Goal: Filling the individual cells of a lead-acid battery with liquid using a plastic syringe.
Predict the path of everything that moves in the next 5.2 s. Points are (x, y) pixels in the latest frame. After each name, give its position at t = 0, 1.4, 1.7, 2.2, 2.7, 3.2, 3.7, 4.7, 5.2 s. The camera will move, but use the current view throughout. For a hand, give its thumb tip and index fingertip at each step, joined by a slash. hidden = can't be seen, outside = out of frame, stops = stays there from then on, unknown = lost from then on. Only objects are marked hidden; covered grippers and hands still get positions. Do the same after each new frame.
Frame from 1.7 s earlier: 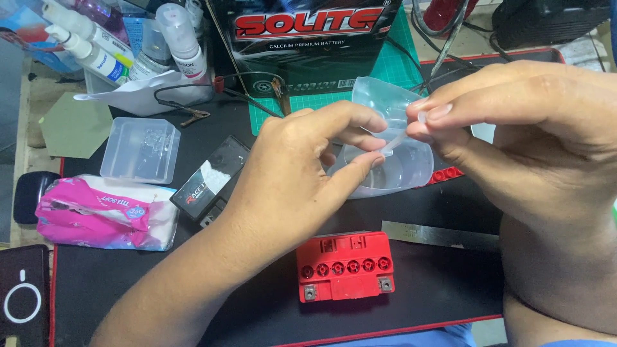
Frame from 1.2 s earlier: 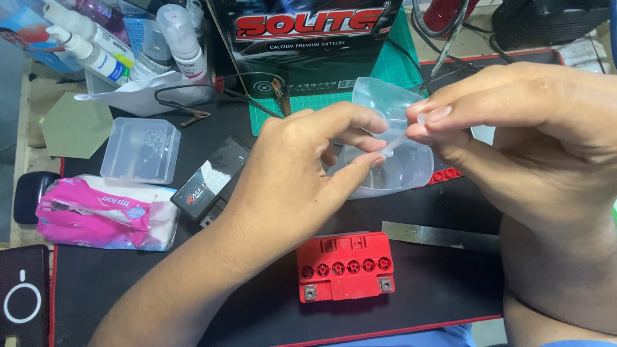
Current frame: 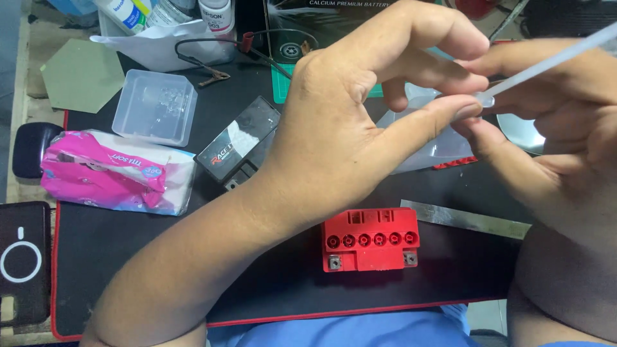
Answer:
clear plastic syringe: (485, 98) (421, 245) (413, 245) (407, 244) (405, 244) (403, 243) (396, 246) (383, 245) (407, 242)
left hand: (473, 99)/(471, 59) (431, 65)/(453, 116) (429, 70)/(443, 118) (437, 80)/(438, 120) (451, 91)/(432, 129) (460, 98)/(434, 135) (460, 99)/(437, 137) (471, 105)/(441, 142) (468, 106)/(448, 140)
right hand: (460, 122)/(482, 63) (533, 227)/(417, 257) (515, 243)/(405, 227) (493, 239)/(413, 246) (466, 240)/(401, 239) (403, 253)/(427, 236) (399, 255)/(433, 241) (396, 261)/(394, 250) (413, 250)/(435, 246)

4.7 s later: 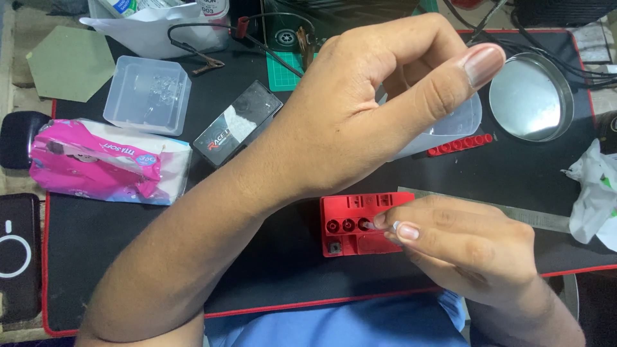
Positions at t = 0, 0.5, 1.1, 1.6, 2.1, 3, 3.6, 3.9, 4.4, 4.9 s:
clear plastic syringe: (388, 227) (411, 224) (449, 128) (484, 41) (484, 45) (443, 75) (444, 65) (446, 65) (443, 68) (453, 67)
left hand: (490, 62)/(453, 111) (486, 65)/(459, 109) (472, 38)/(428, 67) (459, 62)/(440, 51) (451, 65)/(448, 59) (424, 84)/(447, 4) (422, 80)/(435, 39) (424, 81)/(429, 48) (428, 84)/(421, 62) (431, 88)/(421, 70)
right hand: (400, 243)/(400, 230) (417, 233)/(441, 225) unknown

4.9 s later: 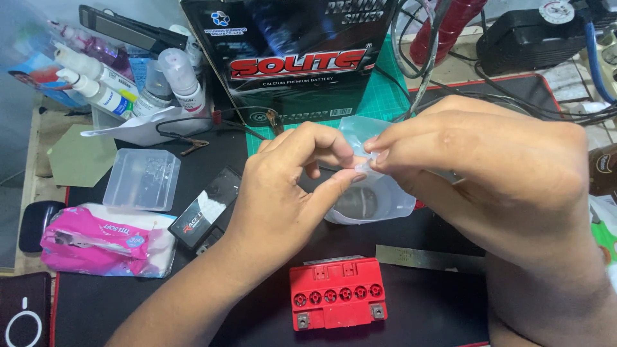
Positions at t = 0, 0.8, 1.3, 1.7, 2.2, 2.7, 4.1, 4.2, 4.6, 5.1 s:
left hand: (360, 174)/(344, 164) (361, 175)/(345, 165) (361, 176)/(346, 167) (360, 173)/(364, 156) (360, 173)/(369, 168) (361, 173)/(368, 167) (365, 175)/(367, 167) (364, 176)/(369, 164) (359, 172)/(324, 180) (355, 171)/(321, 188)
right hand: (373, 151)/(372, 165) (380, 157)/(380, 158) (376, 160)/(377, 151) (367, 161)/(366, 143) (364, 166)/(364, 139) (367, 170)/(368, 131) (400, 144)/(399, 96) (399, 164)/(400, 92) (378, 171)/(380, 81) (377, 183)/(388, 94)

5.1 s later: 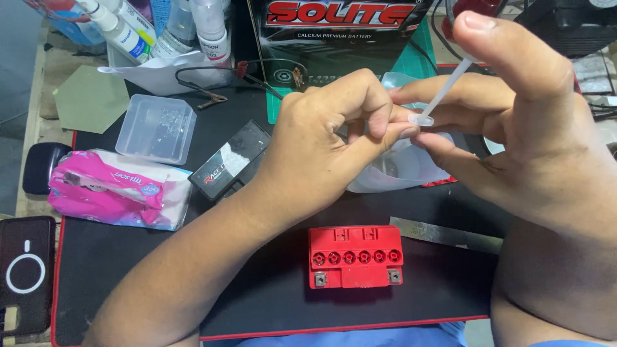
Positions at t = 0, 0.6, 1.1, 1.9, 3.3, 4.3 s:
clear plastic syringe: (420, 120) (533, 142) (411, 258) (387, 272) (379, 278) (372, 276)
left hand: (411, 123)/(374, 137) (382, 119)/(374, 114) (377, 126)/(380, 129) (372, 135)/(382, 135) (374, 131)/(387, 131) (376, 131)/(387, 131)
right hand: (421, 142)/(477, 30) (577, 142)/(563, 106) (491, 241)/(404, 254) (470, 269)/(376, 270) (446, 282)/(371, 281) (380, 282)/(408, 287)

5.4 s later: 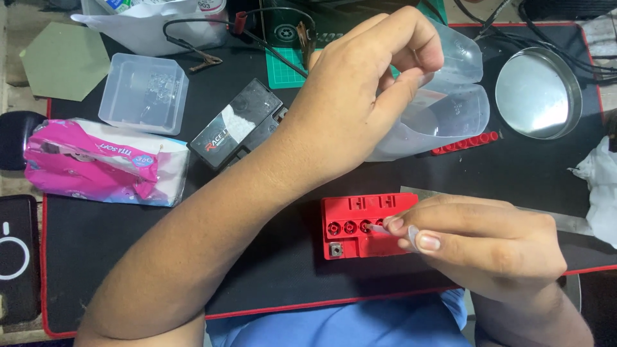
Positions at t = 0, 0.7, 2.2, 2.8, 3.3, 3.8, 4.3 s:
clear plastic syringe: (400, 234) (455, 231) (440, 75) (454, 70) (462, 66) (459, 70) (455, 75)
left hand: (407, 77)/(428, 73) (415, 71)/(433, 71) (425, 83)/(452, 32) (435, 83)/(452, 43) (437, 85)/(445, 55) (436, 88)/(435, 67) (439, 87)/(437, 68)
right hand: (412, 242)/(422, 240) (478, 233)/(517, 230) (464, 76)/(451, 62) (487, 59)/(476, 54) (504, 59)/(514, 47) (505, 47)/(528, 21) (501, 61)/outside

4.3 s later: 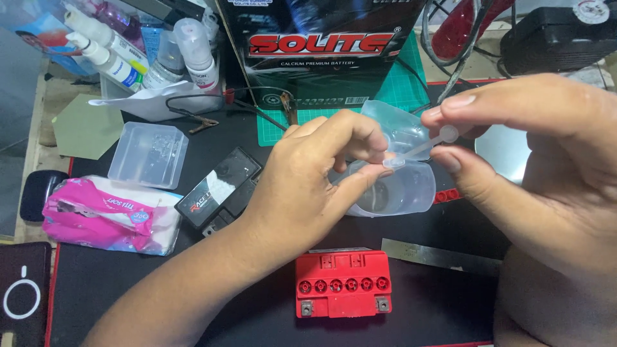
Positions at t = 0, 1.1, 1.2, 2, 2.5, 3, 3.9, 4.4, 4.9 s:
clear plastic syringe: (394, 162) (395, 162) (395, 162) (395, 162) (395, 163) (395, 166) (396, 166) (395, 162) (407, 173)
left hand: (386, 167)/(378, 156) (386, 169)/(378, 157) (385, 168)/(379, 158) (387, 171)/(378, 157) (386, 171)/(380, 159) (388, 172)/(380, 157) (391, 168)/(379, 152) (390, 173)/(368, 151) (398, 177)/(384, 151)
right hand: (433, 152)/(458, 108) (434, 156)/(459, 117) (435, 154)/(459, 118) (426, 157)/(446, 121) (430, 150)/(437, 128) (408, 169)/(410, 108) (394, 181)/(424, 88) (406, 168)/(487, 115) (408, 157)/(522, 198)

